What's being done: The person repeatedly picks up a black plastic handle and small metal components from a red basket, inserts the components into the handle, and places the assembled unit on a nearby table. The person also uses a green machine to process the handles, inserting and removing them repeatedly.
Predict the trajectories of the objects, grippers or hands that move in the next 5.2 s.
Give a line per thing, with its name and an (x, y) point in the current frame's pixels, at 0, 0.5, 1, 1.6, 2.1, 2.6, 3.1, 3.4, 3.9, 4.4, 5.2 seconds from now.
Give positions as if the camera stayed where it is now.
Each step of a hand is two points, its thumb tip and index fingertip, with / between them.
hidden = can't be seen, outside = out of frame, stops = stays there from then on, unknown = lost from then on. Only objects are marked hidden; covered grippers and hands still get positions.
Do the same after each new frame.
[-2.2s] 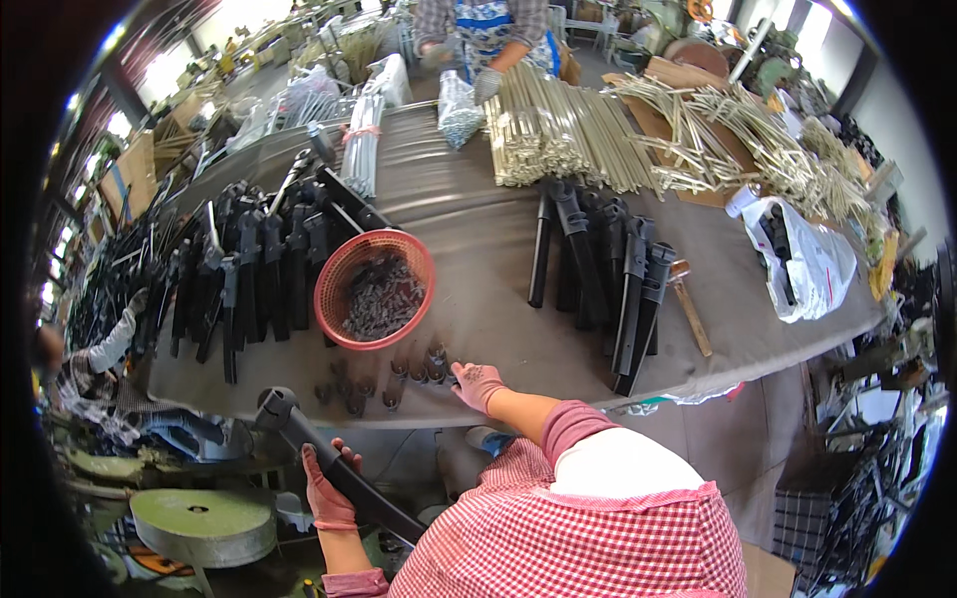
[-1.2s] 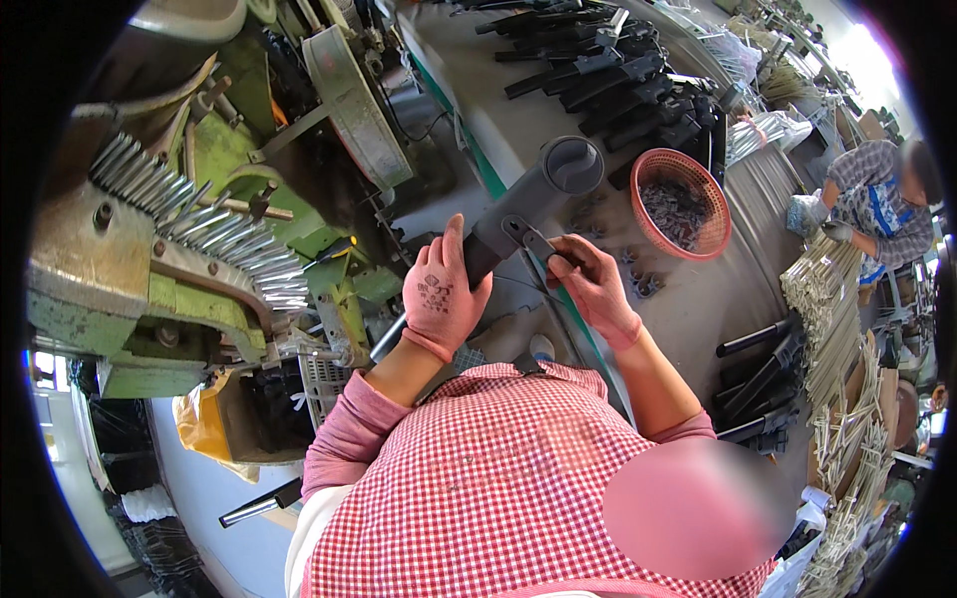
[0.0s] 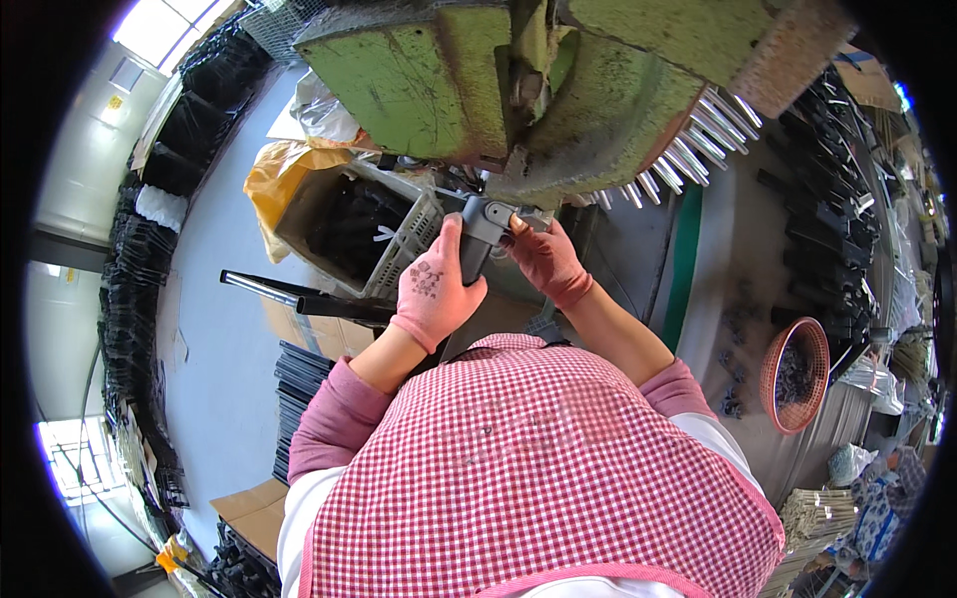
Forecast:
black plastic handle with grey head: (747, 512) (747, 512) (747, 512) (747, 512) (745, 514) (744, 515) (757, 386) (754, 344) (762, 321) (692, 276) (468, 252)
small dark U-shaped clip: hidden hidden hidden hidden hidden hidden hidden (715, 398) (713, 409) (697, 283) (502, 216)
left hand: (478, 278)/(450, 215) (477, 281)/(455, 227) (482, 281)/(461, 229) (473, 280)/(466, 221) (553, 322)/(555, 319) (597, 337)/(595, 332) (782, 359)/(783, 353) (772, 292)/(769, 311) (750, 305)/(742, 314) (660, 298)/(671, 239) (490, 269)/(450, 216)
right hand: (515, 216)/(512, 210) (511, 214)/(509, 219) (517, 217)/(519, 224) (534, 221)/(529, 225) (862, 207)/(858, 203) (720, 493)/(716, 513) (674, 422)/(694, 425) (710, 398)/(716, 406) (705, 404)/(711, 411) (706, 310)/(707, 290) (518, 218)/(519, 211)

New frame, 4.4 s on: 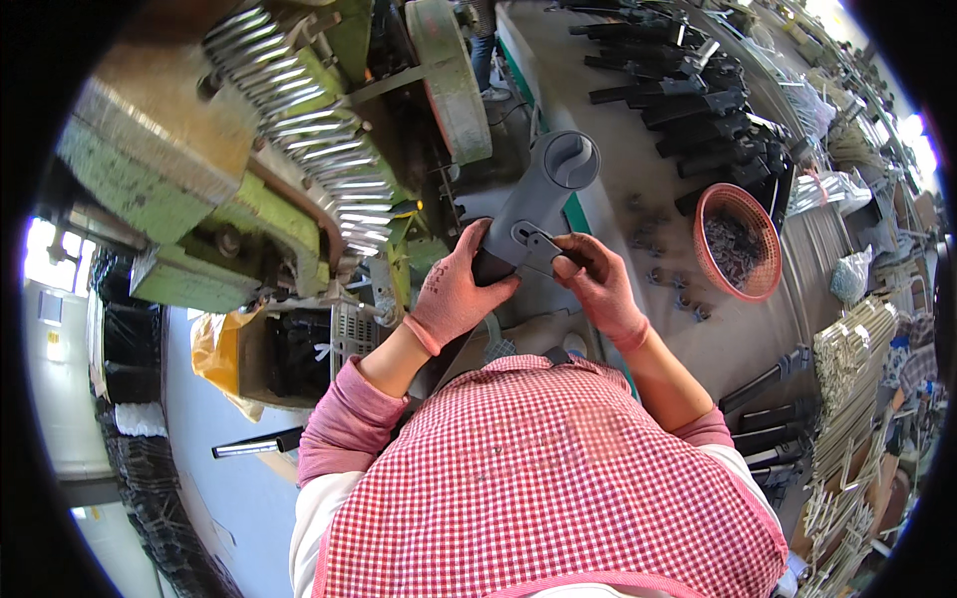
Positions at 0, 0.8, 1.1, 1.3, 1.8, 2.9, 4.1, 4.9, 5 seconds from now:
black plastic handle with grey head: (504, 247) (329, 345) (329, 364) (322, 355) (327, 380) (419, 342) (554, 44) stops
black plastic handle with grey head: (763, 381) (763, 381) (763, 381) (763, 381) (763, 381) (763, 381) (768, 347) (599, 225) (582, 213)
small dark U-shaped clip: (538, 242) (361, 293) (356, 286) (355, 288) (368, 284) (465, 270) hidden hidden hidden
small dark U-shaped clip: hidden hidden hidden hidden hidden hidden (702, 311) (697, 326) (696, 276)
left hand: (512, 278)/(491, 223) (376, 341)/(328, 317) (372, 337)/(341, 316) (371, 335)/(331, 311) (379, 333)/(370, 331) (411, 388)/(419, 372) (625, 268)/(629, 266) (584, 276)/(592, 225) (563, 265)/(566, 201)
right hand: (561, 260)/(555, 241) (372, 288)/(371, 281) (368, 281)/(371, 275) (364, 282)/(364, 275) (381, 285)/(389, 286) (473, 277)/(471, 285) (710, 365)/(716, 371) (684, 316)/(694, 314) (692, 282)/(694, 272)

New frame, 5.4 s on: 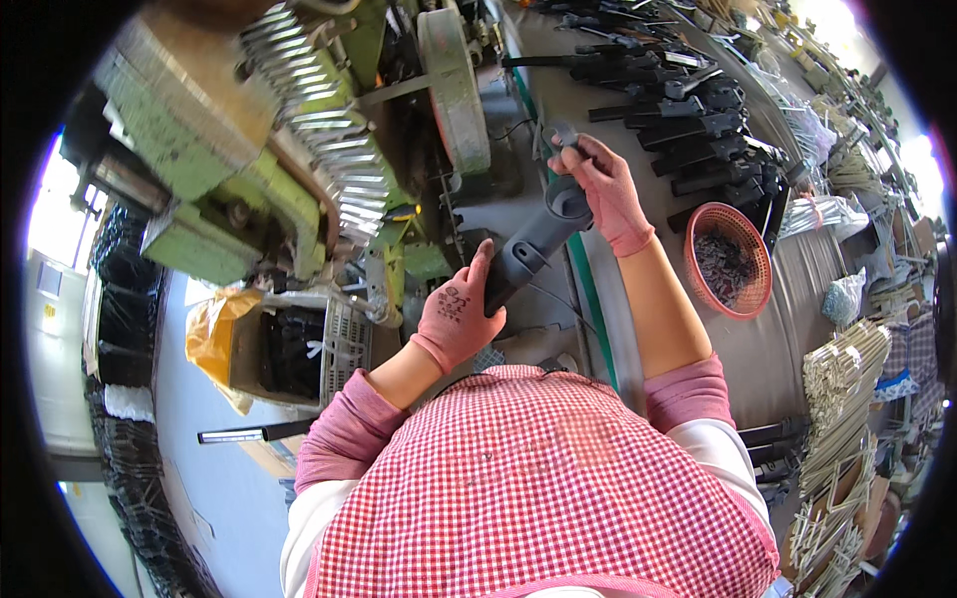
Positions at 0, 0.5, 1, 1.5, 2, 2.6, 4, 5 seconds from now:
black plastic handle with grey head: (511, 272) (378, 328) (322, 359) (305, 341) (312, 341) (301, 347) (612, 198) hidden
small dark U-shaped clip: (565, 144) (457, 292) (397, 301) (348, 280) (357, 286) (362, 285) hidden hidden
left hand: (503, 307)/(483, 240) (446, 339)/(407, 290) (409, 351)/(361, 319) (362, 330)/(323, 310) (369, 333)/(335, 314) (371, 331)/(339, 313) (472, 335)/(477, 332) (527, 327)/(529, 320)
right hand: (578, 154)/(571, 140) (485, 311)/(480, 300) (417, 296)/(424, 296) (362, 277)/(362, 275) (369, 282)/(377, 285) (377, 282)/(380, 278) (569, 208)/(578, 208) (713, 447)/(731, 464)

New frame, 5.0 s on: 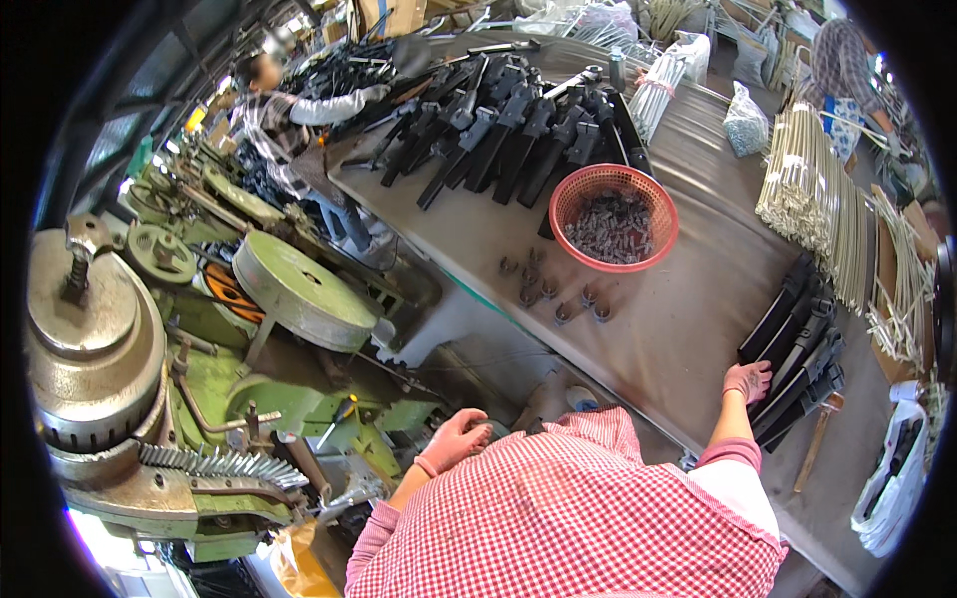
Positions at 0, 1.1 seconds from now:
black plastic handle with grey head: (781, 341) (450, 336)
left hand: (486, 430)/(487, 420) (434, 291)/(451, 287)
right hand: (743, 365)/(771, 363) (595, 325)/(605, 306)

